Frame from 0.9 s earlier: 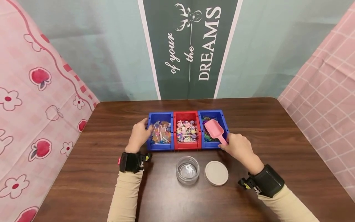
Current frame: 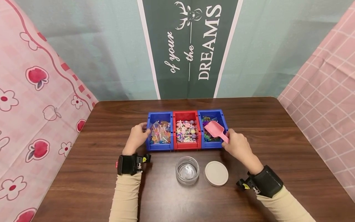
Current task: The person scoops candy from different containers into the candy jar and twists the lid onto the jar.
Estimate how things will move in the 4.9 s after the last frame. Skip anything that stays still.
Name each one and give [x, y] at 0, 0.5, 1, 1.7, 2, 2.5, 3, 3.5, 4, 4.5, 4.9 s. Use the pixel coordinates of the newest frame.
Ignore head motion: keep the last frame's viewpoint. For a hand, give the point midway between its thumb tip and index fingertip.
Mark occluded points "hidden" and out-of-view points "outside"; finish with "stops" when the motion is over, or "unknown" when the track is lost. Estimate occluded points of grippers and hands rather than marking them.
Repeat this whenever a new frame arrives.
pink plastic scoop: [215, 130] [217, 129] [220, 130] [222, 135] [221, 136] [220, 136] stops
right hand: [231, 142] [229, 134] [233, 134] [234, 135] [234, 136] [232, 137] stops

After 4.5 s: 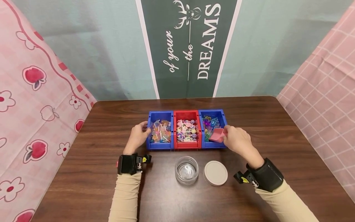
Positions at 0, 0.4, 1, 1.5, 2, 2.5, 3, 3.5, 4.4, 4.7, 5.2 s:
pink plastic scoop: [219, 134] [218, 134] [217, 133] [214, 132] [215, 131] [214, 130] [213, 130] [214, 129] stops
right hand: [229, 136] [230, 138] [229, 138] [225, 138] [226, 137] [225, 138] [222, 137] [223, 137] [222, 135] [223, 134] [225, 135]

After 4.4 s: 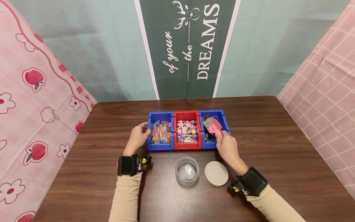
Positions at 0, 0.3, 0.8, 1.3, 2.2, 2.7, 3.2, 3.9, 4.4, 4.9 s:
pink plastic scoop: [214, 127] [214, 126] [216, 128] [218, 130] [221, 133] [218, 140] [211, 155] [209, 162] [208, 162] [207, 161]
right hand: [222, 135] [223, 134] [225, 135] [229, 139] [234, 141] [233, 148] [227, 161] [225, 168] [225, 166] [223, 163]

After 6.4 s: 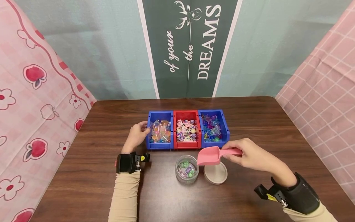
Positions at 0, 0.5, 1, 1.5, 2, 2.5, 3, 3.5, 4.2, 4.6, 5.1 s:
pink plastic scoop: [211, 155] [219, 141] [221, 136] [219, 134] [215, 134] [212, 135] [210, 137] [213, 137] [214, 137] stops
right hand: [228, 158] [234, 142] [236, 135] [232, 130] [226, 127] [219, 131] [221, 137] [225, 140] [225, 140] [224, 139] [226, 142]

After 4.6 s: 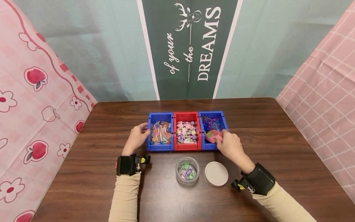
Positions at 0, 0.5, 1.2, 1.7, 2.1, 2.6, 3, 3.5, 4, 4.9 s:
right hand: [225, 140] [227, 143] [228, 144] [224, 143] [224, 143] [228, 143] [230, 144] [231, 145] [231, 145] [233, 147]

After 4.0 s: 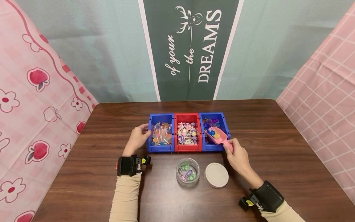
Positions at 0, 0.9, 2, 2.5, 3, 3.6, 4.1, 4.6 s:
pink plastic scoop: [219, 136] [219, 138] [208, 160] [207, 165] stops
right hand: [231, 146] [234, 148] [225, 167] [224, 170] [222, 168] stops

